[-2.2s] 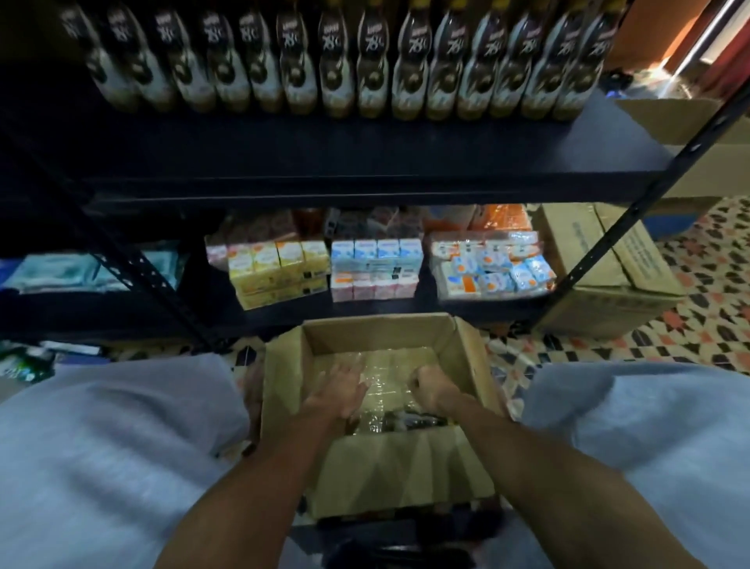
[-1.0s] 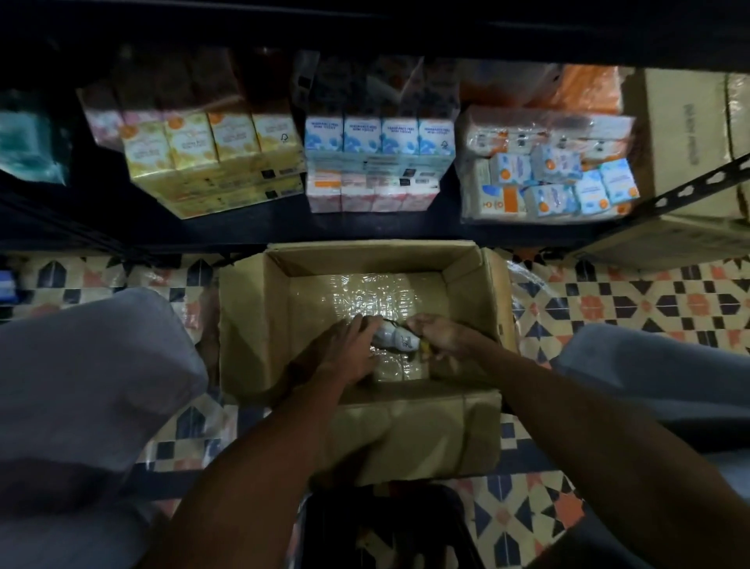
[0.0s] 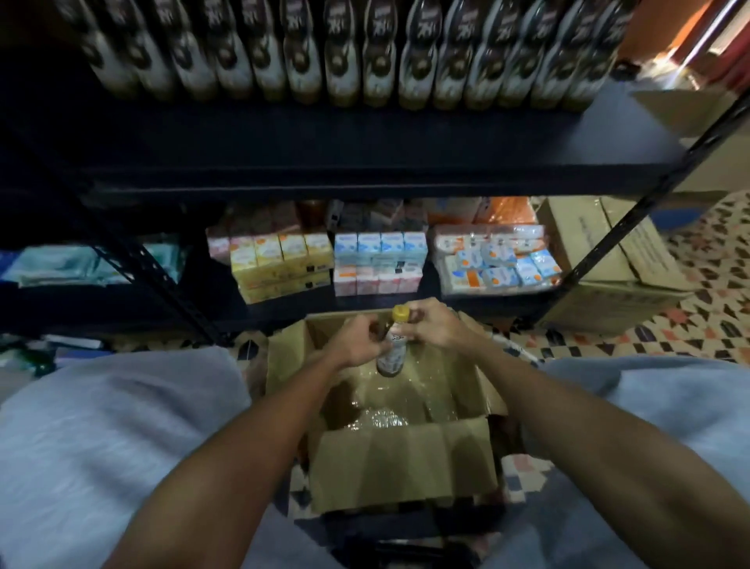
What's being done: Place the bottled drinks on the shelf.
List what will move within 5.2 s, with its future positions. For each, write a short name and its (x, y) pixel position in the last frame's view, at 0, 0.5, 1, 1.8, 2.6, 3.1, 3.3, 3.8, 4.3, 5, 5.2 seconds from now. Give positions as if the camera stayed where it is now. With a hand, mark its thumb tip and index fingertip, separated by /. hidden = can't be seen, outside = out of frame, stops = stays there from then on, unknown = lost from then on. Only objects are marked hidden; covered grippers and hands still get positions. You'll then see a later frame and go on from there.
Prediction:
brown coffee bottle with yellow cap: (394, 343) (416, 248) (424, 116) (407, 75) (395, 69) (389, 64) (400, 63) (550, 55) (664, 52) (658, 32) (662, 29)
left hand: (392, 345)/(387, 332) (414, 198)/(407, 199) (412, 44)/(437, 20) (384, 4)/outside outside (391, 9)/outside (404, 5)/outside (566, 9)/outside outside outside outside
right hand: (392, 335)/(399, 330) (406, 231)/(412, 223) (413, 68)/(421, 54) (385, 29)/(407, 20) (372, 42)/(386, 15) (357, 68)/(372, 32) (371, 76)/(383, 35) (513, 76)/(536, 34) (626, 66)/(658, 39) (624, 47)/(639, 44) (628, 43)/(650, 35)

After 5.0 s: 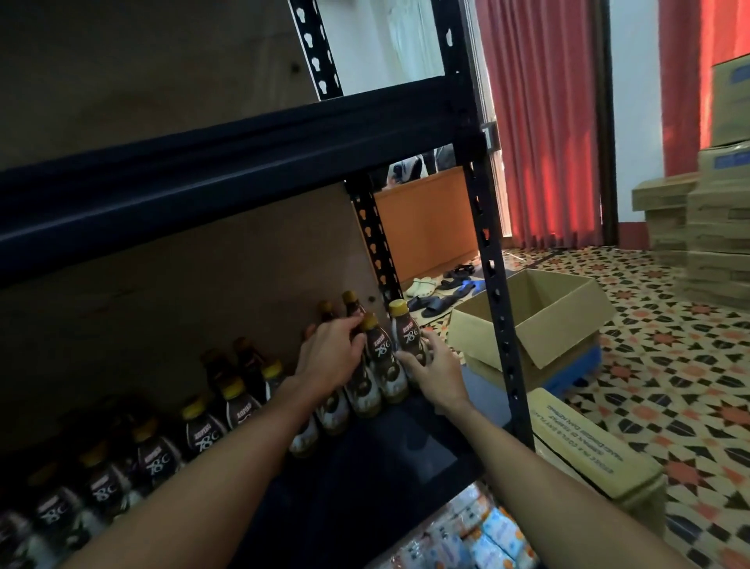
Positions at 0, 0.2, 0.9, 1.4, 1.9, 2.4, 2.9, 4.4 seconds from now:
left hand: (364, 331)/(362, 310) (365, 330)/(362, 306) (209, 413)/(207, 361) outside outside outside outside outside
right hand: (396, 354)/(407, 345) (396, 353)/(409, 339) (244, 396)/(239, 347) outside outside outside outside outside

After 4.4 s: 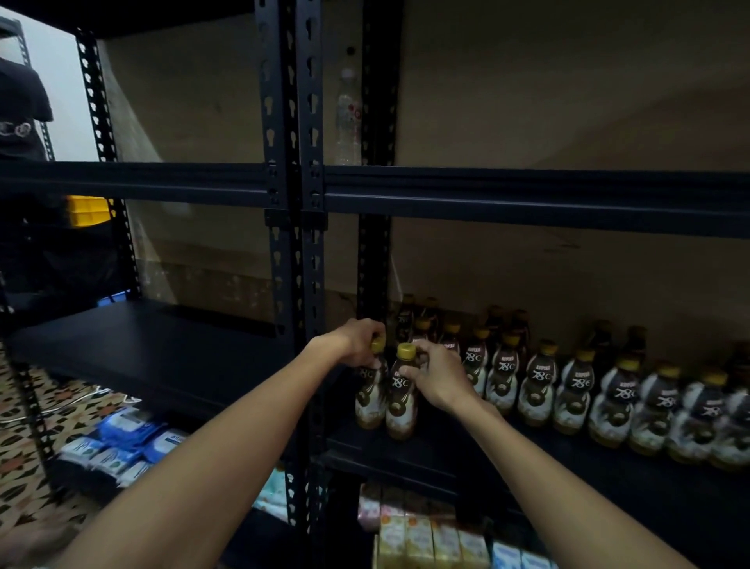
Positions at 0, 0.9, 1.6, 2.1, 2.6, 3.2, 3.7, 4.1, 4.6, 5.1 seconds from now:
brown coffee bottle with yellow cap: (370, 387) (373, 359) stops
brown coffee bottle with yellow cap: (402, 393) (425, 380) stops
brown coffee bottle with yellow cap: (419, 361) (419, 361) (417, 356) (388, 347) (389, 345) (392, 332) stops
brown coffee bottle with yellow cap: (450, 345) (450, 345) (442, 361) (421, 347) (426, 341) (494, 347) stops
brown coffee bottle with yellow cap: (475, 363) (475, 363) (475, 363) (475, 363) (475, 363) (481, 370) (485, 379) (507, 411) (516, 419) (510, 415)
brown coffee bottle with yellow cap: (503, 374) (503, 374) (503, 374) (503, 374) (503, 374) (506, 379) (508, 388) (531, 419) (539, 426) (530, 420)
left hand: (378, 365)/(382, 345) (395, 344)/(399, 310) (423, 336)/(406, 333) (396, 336)/(388, 320) (399, 329)/(396, 311) (493, 336)/(475, 334) (487, 357)/(486, 341) (508, 384)/(514, 367) (515, 389)/(518, 365) (506, 384)/(509, 365)
right hand: (398, 368)/(406, 345) (419, 339)/(435, 319) (443, 351)/(446, 352) (413, 348)/(426, 350) (410, 348)/(423, 342) (501, 338)/(509, 347) (516, 363)/(504, 336) (534, 392)/(525, 360) (544, 398)/(533, 366) (538, 393)/(527, 366)

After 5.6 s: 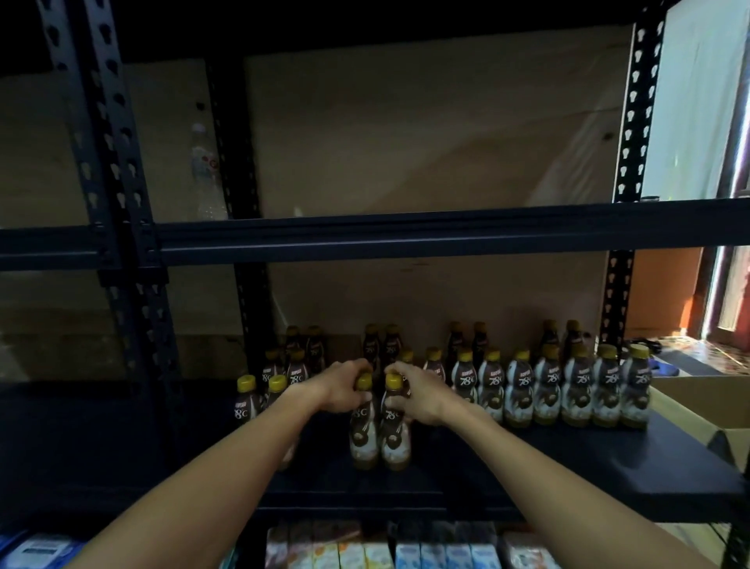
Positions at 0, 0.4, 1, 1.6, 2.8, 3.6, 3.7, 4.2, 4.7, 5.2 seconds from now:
brown coffee bottle with yellow cap: (363, 422) (373, 394) stops
brown coffee bottle with yellow cap: (405, 358) (405, 358) (395, 362) (369, 367) stops
brown coffee bottle with yellow cap: (434, 366) (434, 366) (419, 388) (393, 367) stops
brown coffee bottle with yellow cap: (464, 375) (464, 375) (464, 375) (464, 375) (467, 390) (481, 417) (483, 418) stops
brown coffee bottle with yellow cap: (491, 385) (491, 385) (491, 385) (491, 385) (492, 392) (512, 418) (515, 419) (520, 423) stops
left hand: (371, 395)/(373, 369) (401, 353)/(392, 348) (403, 372)/(391, 360) (379, 367)/(363, 346) (474, 362)/(468, 352) (489, 391)/(486, 371) (491, 392)/(487, 372) (496, 397)/(491, 375) (521, 355)/(513, 345) (532, 367)/(511, 349)
right hand: (384, 400)/(383, 368) (420, 358)/(426, 339) (414, 374)/(426, 374) (391, 371)/(407, 379) (495, 358)/(497, 367) (515, 387)/(508, 374) (518, 388)/(509, 375) (524, 393)/(515, 379) (533, 362)/(533, 334) (546, 368)/(545, 363)

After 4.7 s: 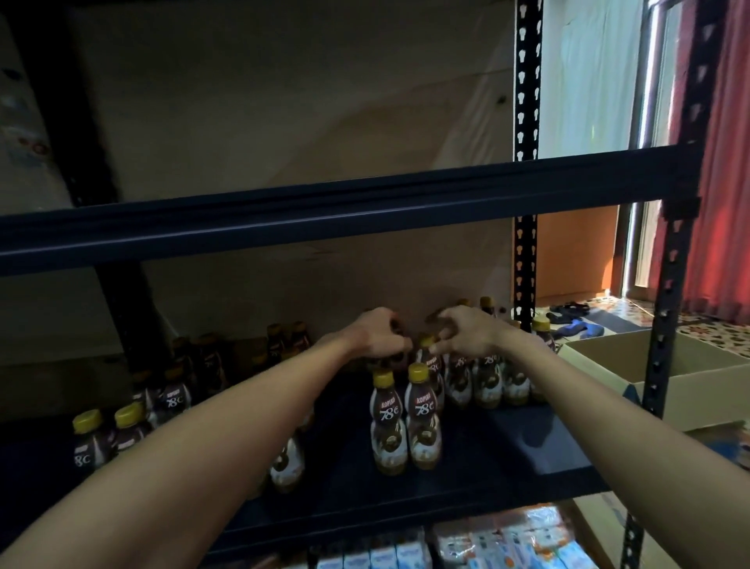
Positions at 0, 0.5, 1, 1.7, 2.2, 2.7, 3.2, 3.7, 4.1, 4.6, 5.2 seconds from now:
brown coffee bottle with yellow cap: (388, 422) (388, 422) (388, 422) (388, 422) (388, 422) (388, 422) (385, 424) (401, 451) stops
brown coffee bottle with yellow cap: (423, 417) (423, 417) (423, 417) (423, 417) (423, 417) (421, 423) (421, 422) (435, 430) stops
brown coffee bottle with yellow cap: (430, 358) (431, 369) (406, 361) (374, 371) (373, 368) (373, 351) stops
brown coffee bottle with yellow cap: (458, 380) (456, 374) (437, 370) (403, 361) (405, 362) (402, 348) stops
brown coffee bottle with yellow cap: (487, 380) (487, 380) (487, 380) (487, 380) (487, 380) (487, 380) (487, 380) (487, 380) (490, 368) (519, 394) (529, 403)
left hand: (414, 344)/(410, 333) (438, 353)/(420, 335) (415, 363)/(405, 347) (380, 363)/(378, 334) (382, 353)/(373, 323) (404, 384)/(392, 374) (397, 392)/(388, 356) (484, 336)/(476, 323) (500, 342)/(486, 324) (533, 371)/(519, 357) (548, 382)/(533, 361)
right hand: (429, 350)/(433, 318) (454, 351)/(453, 346) (430, 355)/(442, 354) (398, 361)/(407, 347) (396, 359)/(407, 356) (399, 361)/(403, 370) (402, 373)/(403, 363) (509, 363)/(505, 355) (540, 382)/(526, 373) (515, 402)/(514, 373) (527, 410)/(526, 377)

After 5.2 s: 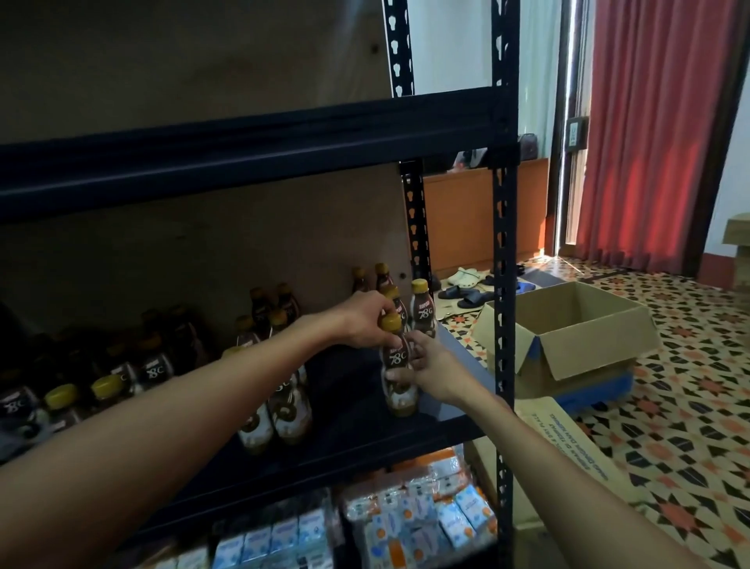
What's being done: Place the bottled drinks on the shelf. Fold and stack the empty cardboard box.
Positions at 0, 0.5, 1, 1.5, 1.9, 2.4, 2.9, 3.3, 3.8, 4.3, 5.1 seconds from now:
brown coffee bottle with yellow cap: (422, 311) (422, 311) (412, 317) (399, 306) stops
brown coffee bottle with yellow cap: (394, 302) (393, 304) (382, 320) (371, 328) (371, 327) (366, 339) stops
left hand: (403, 343)/(396, 324) (392, 285)/(382, 269) (387, 307)/(385, 280) (373, 309)/(372, 287) (373, 308)/(374, 286) (386, 278)/(378, 285) (395, 332)/(393, 314) (385, 325)/(380, 298) (295, 498)/(296, 442) outside outside
right hand: (386, 373)/(393, 340) (426, 290)/(434, 276) (408, 313)/(413, 300) (396, 320)/(401, 308) (396, 320)/(402, 307) (409, 294)/(408, 302) (388, 361)/(391, 333) (384, 339)/(404, 296) (300, 480)/(293, 422) outside outside

